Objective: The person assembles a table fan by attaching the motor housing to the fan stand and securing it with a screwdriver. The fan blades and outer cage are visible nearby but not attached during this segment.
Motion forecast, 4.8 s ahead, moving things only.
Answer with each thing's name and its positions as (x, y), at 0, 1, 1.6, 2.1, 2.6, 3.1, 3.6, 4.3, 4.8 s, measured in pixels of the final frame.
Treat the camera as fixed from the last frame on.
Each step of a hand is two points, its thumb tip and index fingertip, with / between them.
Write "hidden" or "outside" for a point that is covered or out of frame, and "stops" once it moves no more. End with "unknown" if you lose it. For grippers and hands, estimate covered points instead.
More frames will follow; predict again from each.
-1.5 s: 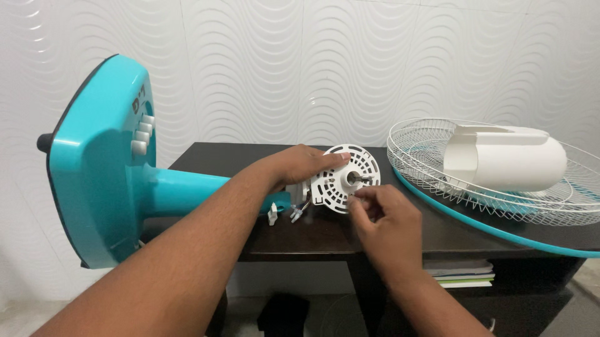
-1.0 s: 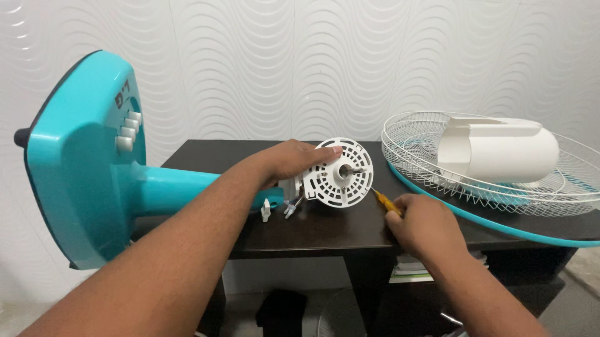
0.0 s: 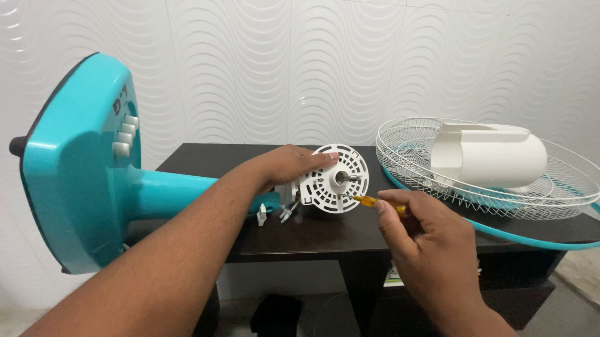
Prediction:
yellow-handled screwdriver: (373, 203) (373, 206) (370, 214) (372, 209) (373, 207) (365, 211) (365, 213) (370, 213) (366, 226)
left hand: (337, 158)/(326, 171) (340, 161)/(328, 172) (340, 163)/(325, 175) (341, 159)/(328, 171) (340, 160)/(328, 171) (344, 166)/(322, 165) (345, 165)/(326, 167) (346, 172)/(322, 157) (344, 184)/(321, 156)
right hand: (381, 209)/(382, 200) (378, 214)/(381, 205) (370, 216)/(378, 213) (372, 214)/(380, 218) (375, 219)/(390, 204) (372, 209)/(394, 242) (366, 213)/(386, 232) (365, 220)/(382, 219) (362, 227)/(377, 218)

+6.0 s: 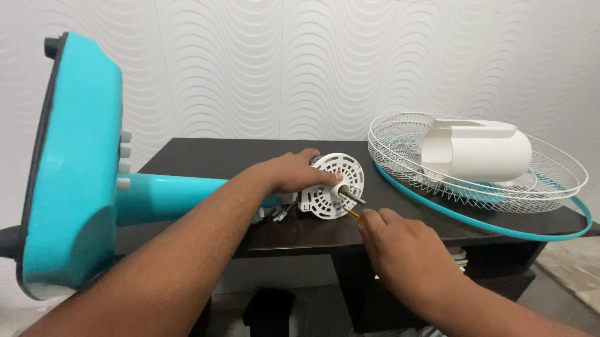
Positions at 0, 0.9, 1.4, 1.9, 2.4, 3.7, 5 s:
right hand: (361, 230)/(367, 224) (360, 218)/(369, 215) (355, 227)/(364, 226) (361, 214)/(349, 224) (363, 234)/(364, 212) (359, 224)/(363, 220) (356, 225)/(368, 222)

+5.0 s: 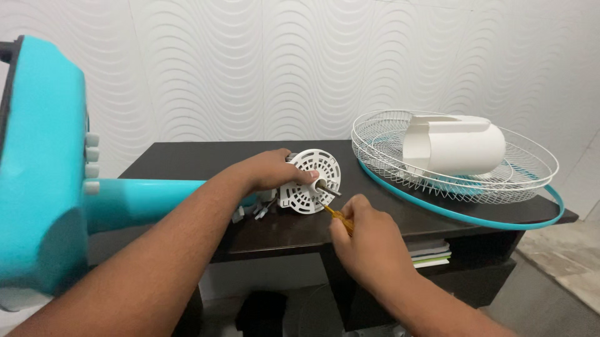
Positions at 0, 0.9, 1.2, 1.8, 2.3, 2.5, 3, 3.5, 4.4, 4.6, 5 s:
yellow-handled screwdriver: (338, 216) (332, 213) (337, 216) (329, 208) (333, 210) (334, 210) (329, 211) (324, 207) stops
right hand: (338, 221)/(349, 218) (338, 212)/(330, 232) (331, 221)/(344, 221) (331, 208)/(339, 223) (341, 206)/(335, 217) (334, 203)/(336, 218) (328, 219)/(335, 217) (331, 204)/(322, 214) (326, 215)/(333, 215) (325, 212)/(330, 220) (334, 202)/(325, 207)

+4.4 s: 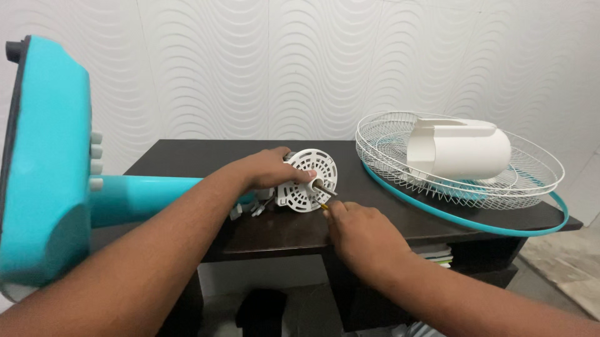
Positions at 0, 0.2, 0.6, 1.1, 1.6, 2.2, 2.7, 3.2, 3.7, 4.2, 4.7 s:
right hand: (328, 217)/(336, 217) (327, 213)/(333, 222) (337, 204)/(327, 209) (331, 215)/(338, 214) (336, 207)/(327, 221) (335, 214)/(338, 212) (330, 215)/(337, 223) (337, 204)/(326, 213) (333, 211)/(334, 214) (329, 214)/(332, 202) (330, 215)/(330, 200)

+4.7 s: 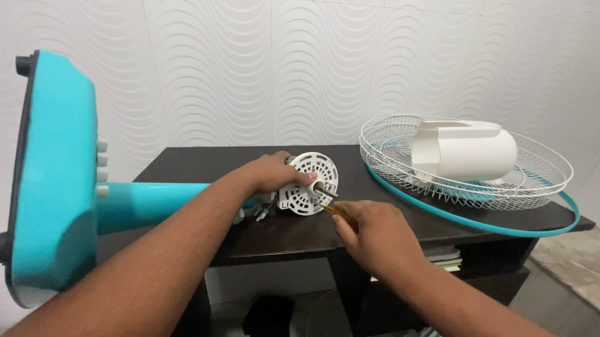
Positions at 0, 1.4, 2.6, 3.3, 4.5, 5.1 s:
teal table fan stand with white motor housing: (128, 207) (128, 206) (131, 207) (133, 204) (125, 202) (124, 189)
yellow-handled screwdriver: (335, 212) (337, 210) (326, 208) (328, 206) stops
left hand: (313, 180)/(286, 160) (314, 179)/(287, 160) (312, 180)/(288, 167) (313, 177)/(289, 169) (315, 177)/(286, 160) (312, 171)/(296, 166)
right hand: (335, 218)/(335, 204) (336, 216)/(337, 203) (328, 211)/(335, 217) (336, 203)/(325, 208) (330, 205)/(336, 228) (335, 201)/(326, 217)

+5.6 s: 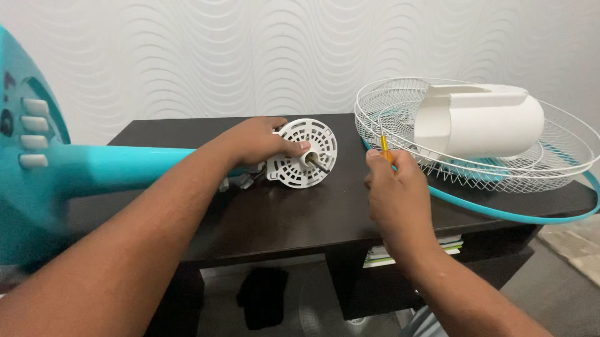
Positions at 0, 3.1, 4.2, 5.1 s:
teal table fan stand with white motor housing: (98, 169) (205, 137) (96, 143) (114, 143)
yellow-handled screwdriver: (385, 150) (305, 160) (318, 193) (329, 183)
right hand: (374, 156)/(371, 171) (295, 166)/(294, 183) (322, 194)/(330, 197) (332, 188)/(339, 187)

